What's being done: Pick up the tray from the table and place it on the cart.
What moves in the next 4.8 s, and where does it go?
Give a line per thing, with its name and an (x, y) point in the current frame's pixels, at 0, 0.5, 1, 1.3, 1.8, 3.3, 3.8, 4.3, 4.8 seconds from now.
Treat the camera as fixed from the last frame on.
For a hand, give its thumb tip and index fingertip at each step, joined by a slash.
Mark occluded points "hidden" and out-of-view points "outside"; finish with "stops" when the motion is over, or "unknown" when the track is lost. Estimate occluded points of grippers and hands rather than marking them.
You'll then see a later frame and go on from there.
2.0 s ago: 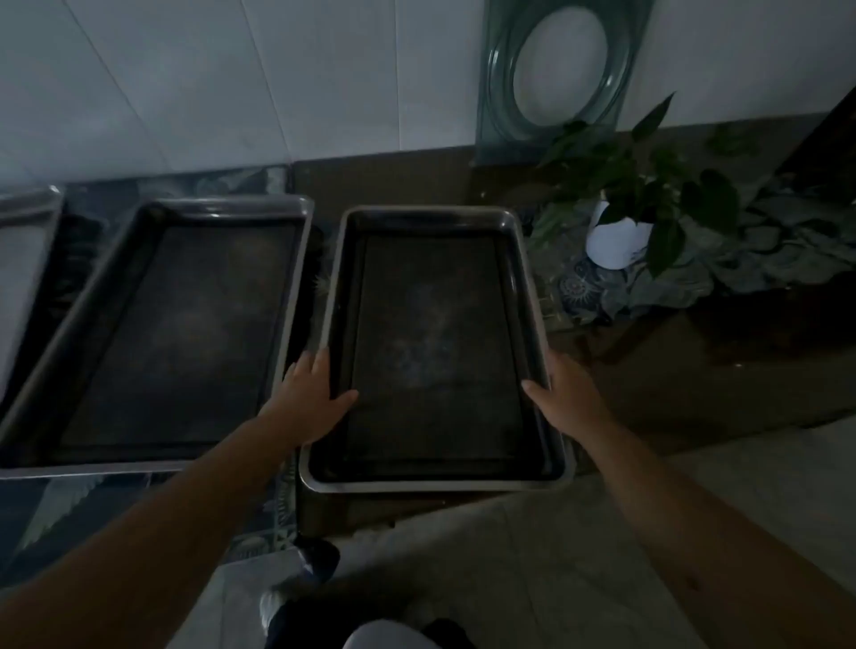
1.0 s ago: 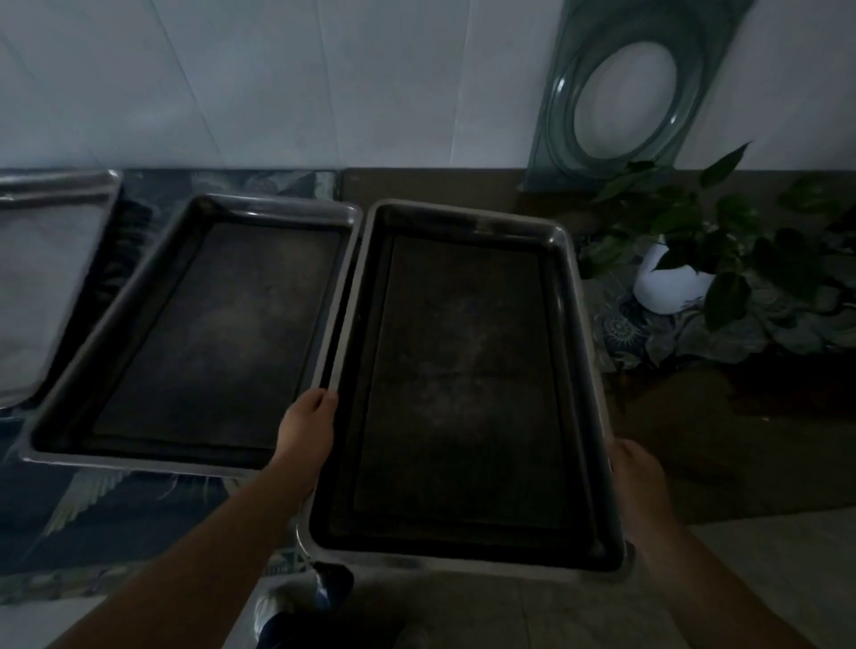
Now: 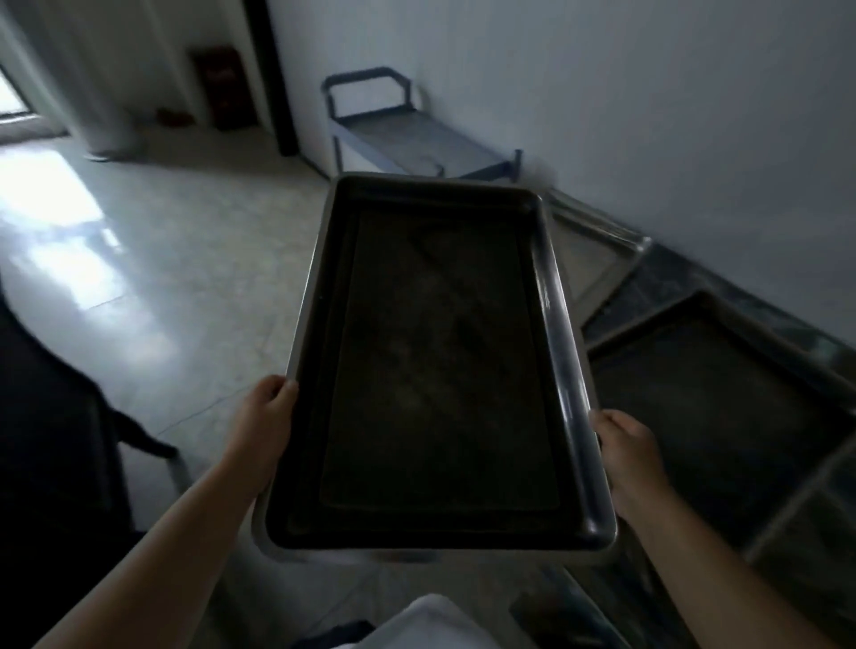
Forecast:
dark metal tray: (439, 355) (250, 316) (176, 283) (148, 254) (176, 187) (364, 115) stops
left hand: (294, 383)/(304, 398) (98, 381)/(116, 386) (43, 358)/(65, 362) (28, 315)/(50, 320) (70, 206)/(82, 211) (318, 118)/(319, 124) (325, 124)/(327, 130) (327, 131)/(330, 135) (333, 129)/(336, 133)
right hand: (585, 420)/(578, 435) (395, 325)/(391, 343) (307, 261)/(310, 278) (275, 238)/(273, 250) (281, 203)/(277, 212) (414, 156)/(406, 161) (424, 157)/(419, 160) (429, 148)/(429, 156) (369, 167)/(365, 170)

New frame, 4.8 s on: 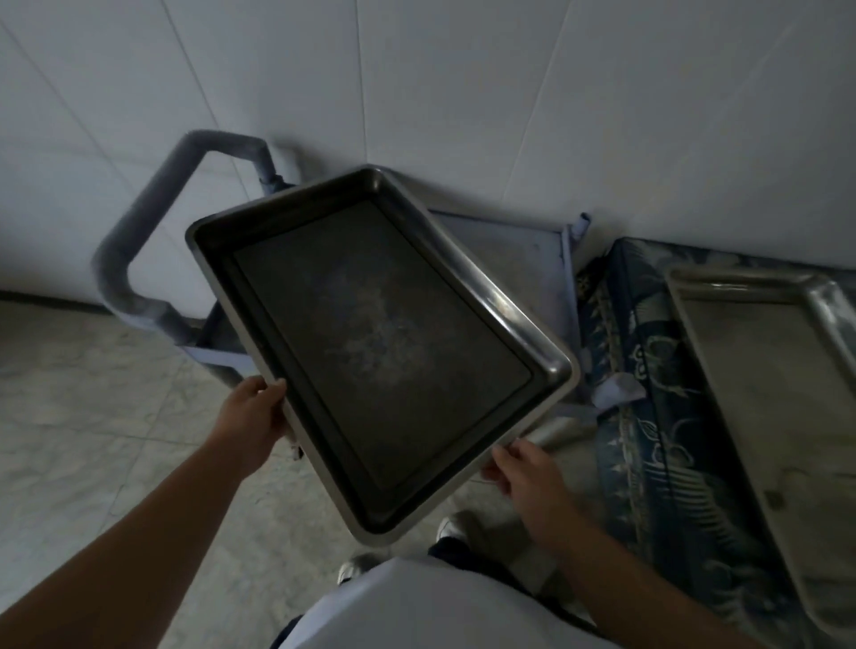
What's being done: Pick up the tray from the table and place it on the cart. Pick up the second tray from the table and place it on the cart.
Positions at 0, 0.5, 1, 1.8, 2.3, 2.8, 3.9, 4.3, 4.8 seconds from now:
dark metal tray: (377, 335) (390, 314) (394, 296) (399, 291) (402, 268) (409, 253) stops
left hand: (279, 386)/(285, 381) (346, 379)/(353, 380) (394, 365)/(394, 367) (436, 353)/(438, 370) (441, 341)/(440, 372) (471, 421)/(459, 334) outside outside outside
right hand: (493, 451)/(489, 461) (545, 378)/(538, 382) (555, 321)/(550, 329) (562, 281)/(562, 293) (549, 294)/(566, 289) (480, 433)/(537, 374) outside outside outside

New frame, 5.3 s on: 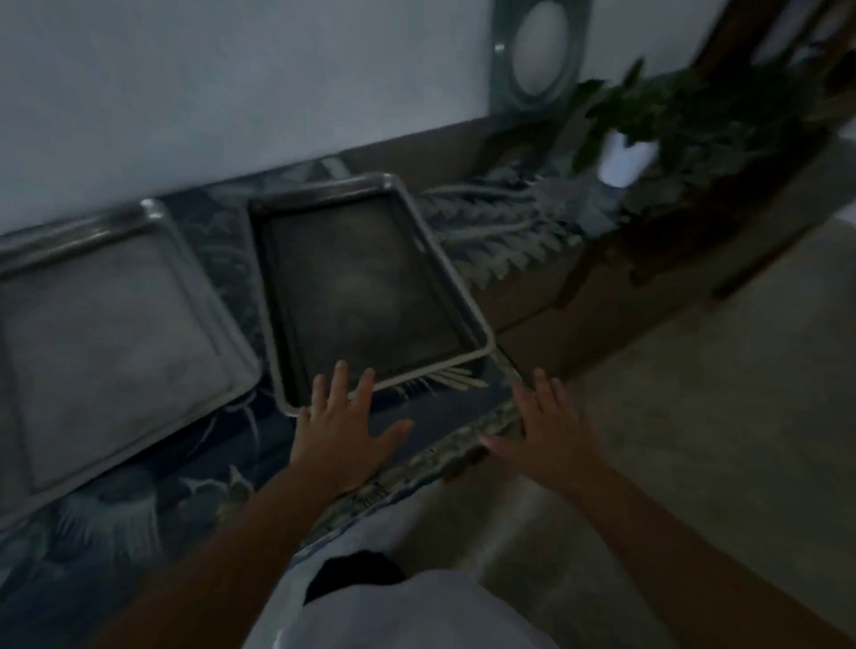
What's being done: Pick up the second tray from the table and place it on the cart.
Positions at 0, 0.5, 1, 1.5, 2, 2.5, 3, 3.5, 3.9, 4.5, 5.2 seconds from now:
dark metal tray: (358, 288) (358, 288) (351, 295) (363, 298) (373, 318) (341, 309) (152, 483) outside outside outside outside
left hand: (407, 424)/(365, 366) (310, 369)/(270, 346) (303, 345)/(261, 335) (300, 355)/(309, 366) (309, 381)/(330, 395) (270, 402)/(299, 411) outside outside unknown
right hand: (483, 432)/(515, 375) (416, 344)/(440, 301) (435, 309)/(447, 289) (474, 281)/(469, 292) (487, 299)/(484, 308) (474, 279)/(470, 293) (328, 391)/(332, 406) outside outside outside outside

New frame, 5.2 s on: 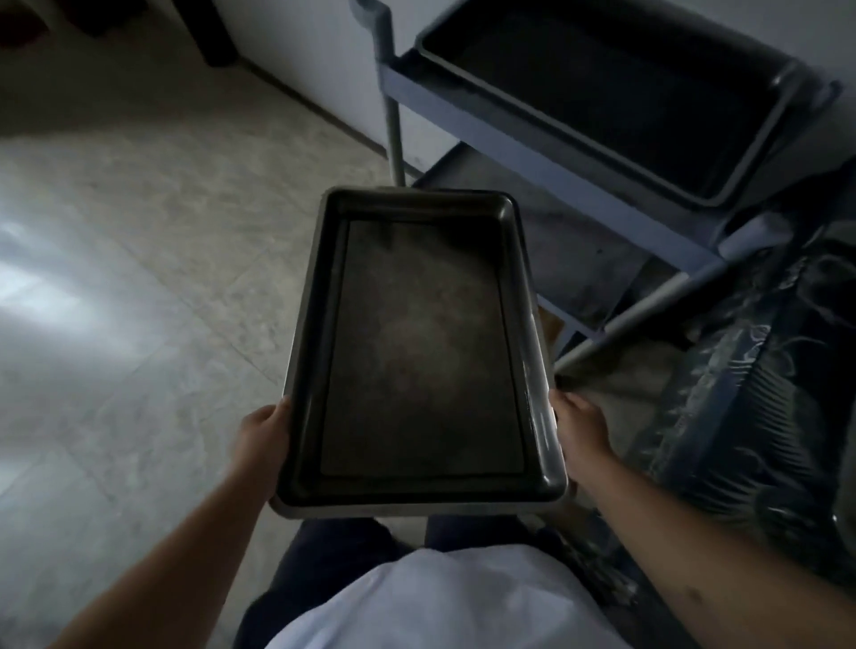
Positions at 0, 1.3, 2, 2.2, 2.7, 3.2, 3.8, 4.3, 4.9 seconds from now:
dark metal tray: (421, 341) (494, 246) (501, 240) (501, 246) (503, 228) (508, 222) (529, 210) (533, 203) (535, 226)
left hand: (292, 391)/(306, 423) (408, 252)/(401, 274) (427, 256)/(430, 268) (431, 269)/(438, 280) (462, 283)/(467, 292) (497, 286)/(498, 291) (514, 253)/(512, 253) (523, 249)/(517, 255) (482, 264)/(483, 225)
right hand: (549, 396)/(550, 413) (554, 305)/(549, 315) (559, 340)/(549, 356) (527, 342)/(517, 340) (579, 314)/(572, 313) (534, 326)/(530, 324) (563, 306)/(561, 306) (577, 290)/(570, 294) (499, 301)/(543, 290)

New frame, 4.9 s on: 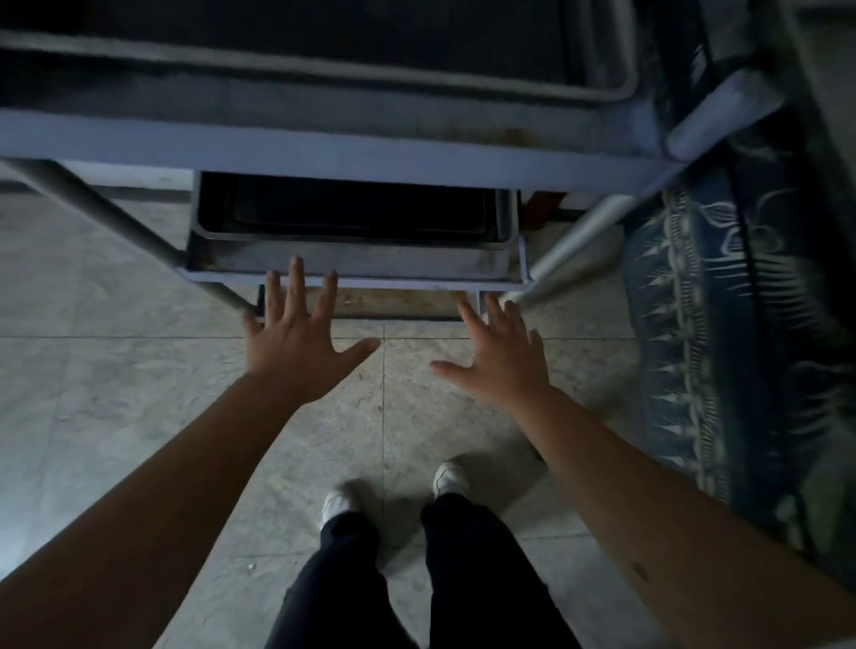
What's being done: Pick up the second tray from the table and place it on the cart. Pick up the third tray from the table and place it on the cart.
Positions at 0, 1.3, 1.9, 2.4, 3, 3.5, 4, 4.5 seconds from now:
left hand: (377, 336)/(330, 268) outside/(748, 444) outside outside outside outside outside outside
right hand: (431, 362)/(464, 299) outside outside outside outside outside outside outside

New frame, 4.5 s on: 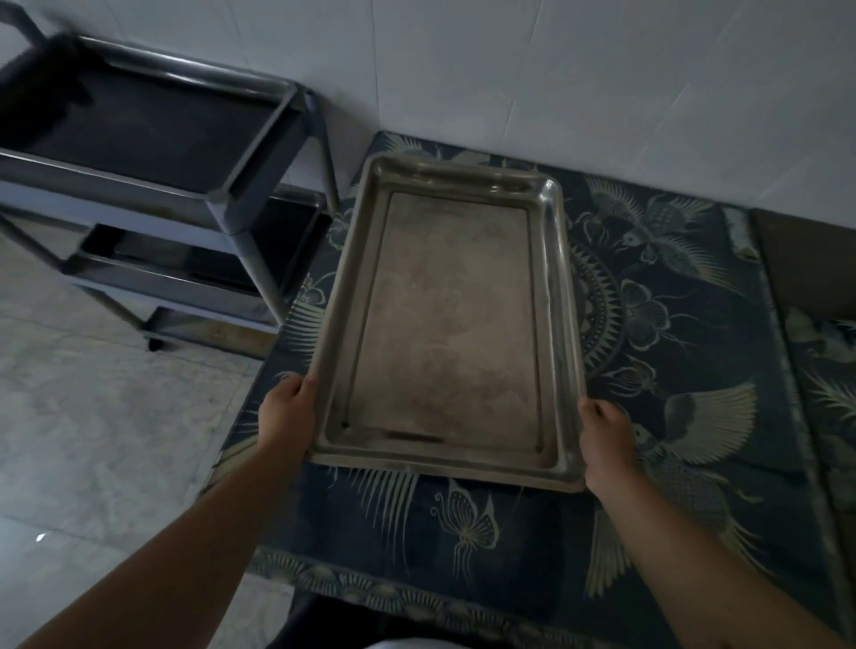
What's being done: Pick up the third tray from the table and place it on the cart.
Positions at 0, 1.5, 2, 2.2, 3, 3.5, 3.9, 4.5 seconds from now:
shiny silver metal tray: (452, 314) outside outside outside outside (32, 429) (80, 437) (172, 399)
left hand: (311, 372)/(314, 401) outside outside outside outside outside outside (67, 421)/(66, 436)
right hand: (584, 398)/(573, 418) outside outside outside outside (56, 555)/(30, 569) (102, 545)/(85, 563) (208, 462)/(195, 465)

